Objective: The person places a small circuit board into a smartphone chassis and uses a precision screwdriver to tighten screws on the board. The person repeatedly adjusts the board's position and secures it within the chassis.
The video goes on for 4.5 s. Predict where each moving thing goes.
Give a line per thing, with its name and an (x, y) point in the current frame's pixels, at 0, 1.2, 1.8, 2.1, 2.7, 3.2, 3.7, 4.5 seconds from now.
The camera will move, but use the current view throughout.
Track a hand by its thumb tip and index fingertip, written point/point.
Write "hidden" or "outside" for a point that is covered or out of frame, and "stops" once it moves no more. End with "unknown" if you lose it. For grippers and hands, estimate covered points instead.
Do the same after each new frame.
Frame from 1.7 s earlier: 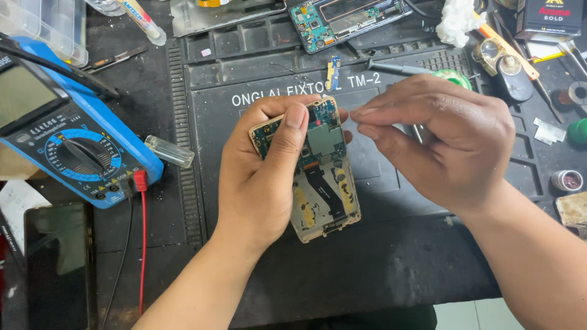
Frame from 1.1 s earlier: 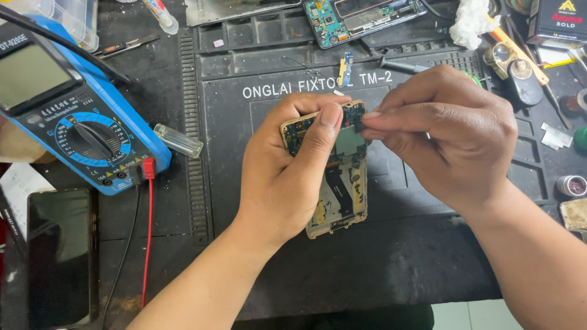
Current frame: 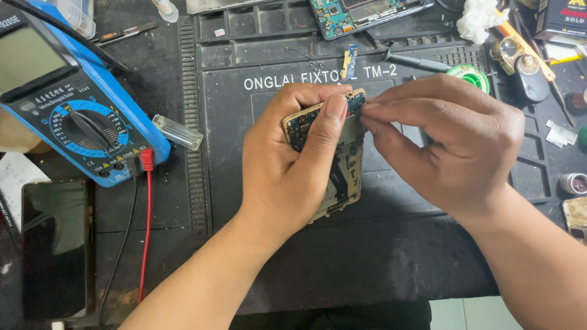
open gold smartphone chassis with circuit board: (332, 154) (325, 151) (318, 151) (319, 151) (280, 122) (311, 117) (319, 156) (318, 152)
left hand: (335, 103)/(344, 94) (310, 92)/(324, 88) (303, 89)/(319, 84) (297, 85)/(315, 85) (226, 52)/(240, 42) (211, 42)/(240, 21) (140, 21)/outside (301, 77)/(290, 102)
right hand: (368, 110)/(373, 111) (355, 128)/(357, 98) (346, 133)/(345, 111) (353, 141)/(364, 108) (360, 129)/(334, 145) (370, 120)/(348, 116) (363, 138)/(352, 134) (362, 127)/(358, 122)

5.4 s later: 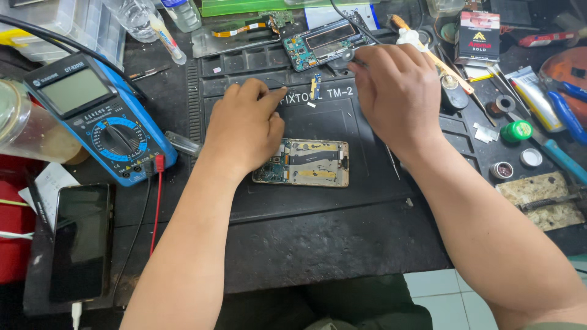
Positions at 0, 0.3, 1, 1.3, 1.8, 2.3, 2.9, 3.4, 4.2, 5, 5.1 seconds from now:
open gold smartphone chassis with circuit board: (299, 162) (299, 162) (299, 162) (299, 162) (299, 162) (299, 162) (299, 162) (299, 158) (302, 163) (310, 154) (310, 154)
gray precision screwdriver: (363, 63) (388, 53) (362, 77) (374, 74) (345, 76) (343, 82) (351, 82) (319, 89) (270, 95) (263, 111) (264, 111)
left hand: (273, 115)/(283, 88) (283, 116)/(285, 91) (293, 102)/(286, 107) (308, 113)/(302, 116) (310, 114)/(303, 116) (311, 113)/(303, 117) (313, 116)/(306, 109) (256, 168)/(240, 134) (269, 178)/(253, 137) (270, 184)/(252, 139) (270, 184)/(252, 139)
right hand: (354, 62)/(360, 58) (394, 49)/(399, 45) (358, 86)/(377, 42) (361, 95)/(414, 39) (337, 99)/(368, 51) (336, 105)/(367, 64) (342, 100)/(383, 59) (315, 108)/(341, 69) (277, 109)/(280, 71) (271, 124)/(271, 90) (271, 125)/(272, 89)

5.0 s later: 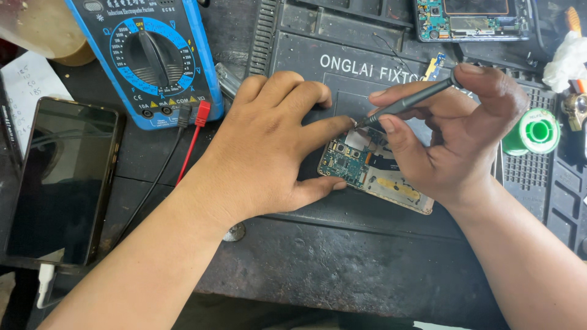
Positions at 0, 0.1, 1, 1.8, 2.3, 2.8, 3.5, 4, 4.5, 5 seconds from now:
gray precision screwdriver: (409, 101) (408, 101) (368, 124) (356, 121) outside (524, 117) outside outside outside outside
left hand: (342, 189)/(346, 124) (342, 189)/(345, 124) (339, 188)/(344, 126) (338, 184)/(338, 108) (359, 180)/(349, 110) (380, 83)/(402, 47) (421, 48)/(418, 58) (471, 121)/(461, 118) (472, 139)/(467, 130) (479, 128)/(474, 122)
right hand: (390, 116)/(454, 77) (387, 118)/(454, 74) (372, 109)/(430, 111) (362, 109)/(395, 102) (566, 48)/outside (544, 112)/(526, 98) outside (538, 131)/outside (544, 149)/outside (548, 142)/outside

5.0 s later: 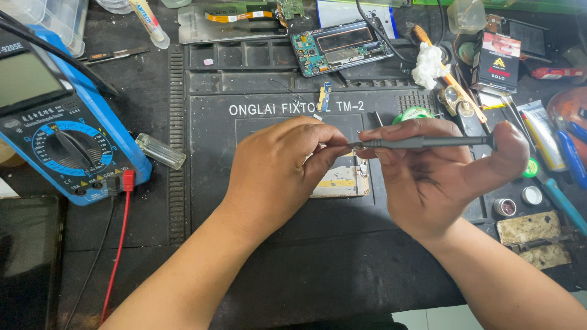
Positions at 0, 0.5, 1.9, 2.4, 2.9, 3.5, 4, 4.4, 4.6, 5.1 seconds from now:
gray precision screwdriver: (422, 142) (428, 114) (405, 135) (370, 135) (289, 118) (289, 123) (275, 131) (266, 141) (272, 134) (274, 138)
left hand: (343, 146)/(341, 142) (309, 131)/(294, 101) (335, 158)/(328, 151) (246, 141)/(228, 150) (262, 166)/(230, 162) (260, 173)/(230, 153) (259, 172)/(237, 151) (261, 170)/(229, 150) (259, 169)/(223, 154) (260, 171)/(231, 151)
right hand: (390, 147)/(491, 135) (398, 125)/(501, 85) (377, 144)/(469, 112) (348, 152)/(419, 112) (286, 134)/(300, 90) (282, 143)/(296, 96) (279, 133)/(281, 106) (261, 138)/(293, 117) (281, 133)/(289, 131) (278, 137)/(301, 128)

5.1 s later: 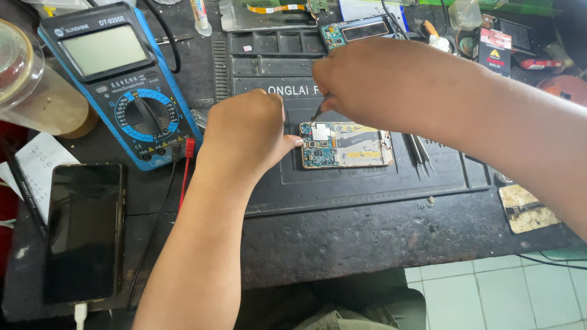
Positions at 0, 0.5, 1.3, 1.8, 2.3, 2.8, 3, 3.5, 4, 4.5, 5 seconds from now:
gray precision screwdriver: (321, 107) (316, 115) (315, 115) (320, 116) (433, 71) (441, 78) (451, 75) (455, 89) (451, 93) (446, 92) (397, 96)
left hand: (297, 144)/(273, 125) (297, 144)/(269, 124) (309, 154)/(270, 124) (309, 147)/(277, 128) (316, 104)/(329, 79) (339, 81)/(328, 74) (352, 80)/(340, 83) (386, 111)/(378, 114) (386, 115)/(380, 117) (393, 120)/(383, 109) (331, 125)/(298, 121)
right hand: (327, 105)/(345, 99) (316, 110)/(357, 105) (309, 109)/(348, 102) (324, 115)/(342, 102) (431, 70)/(436, 66) (441, 83)/(440, 71) (463, 74)/(454, 64) (423, 108)/(509, 60) (420, 111)/(504, 67) (413, 110)/(503, 70) (377, 117)/(427, 72)

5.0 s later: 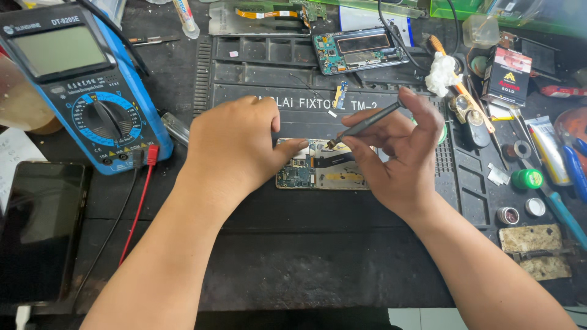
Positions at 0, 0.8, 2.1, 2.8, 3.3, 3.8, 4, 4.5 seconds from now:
gray precision screwdriver: (369, 122) (342, 119) (316, 136) (312, 138) (424, 86) (404, 129) (443, 100) (461, 122)
left hand: (305, 144)/(269, 137) (303, 146)/(268, 143) (299, 148)/(264, 140) (300, 147)/(271, 136) (303, 121)/(309, 98) (311, 125)/(316, 99) (311, 120)/(315, 95) (359, 138)/(350, 137)
right hand: (350, 142)/(400, 100) (336, 138)/(365, 96) (318, 139)/(329, 120) (308, 135)/(329, 117) (409, 81)/(419, 71) (417, 124)/(407, 114) (446, 105)/(445, 98) (413, 142)/(555, 104)

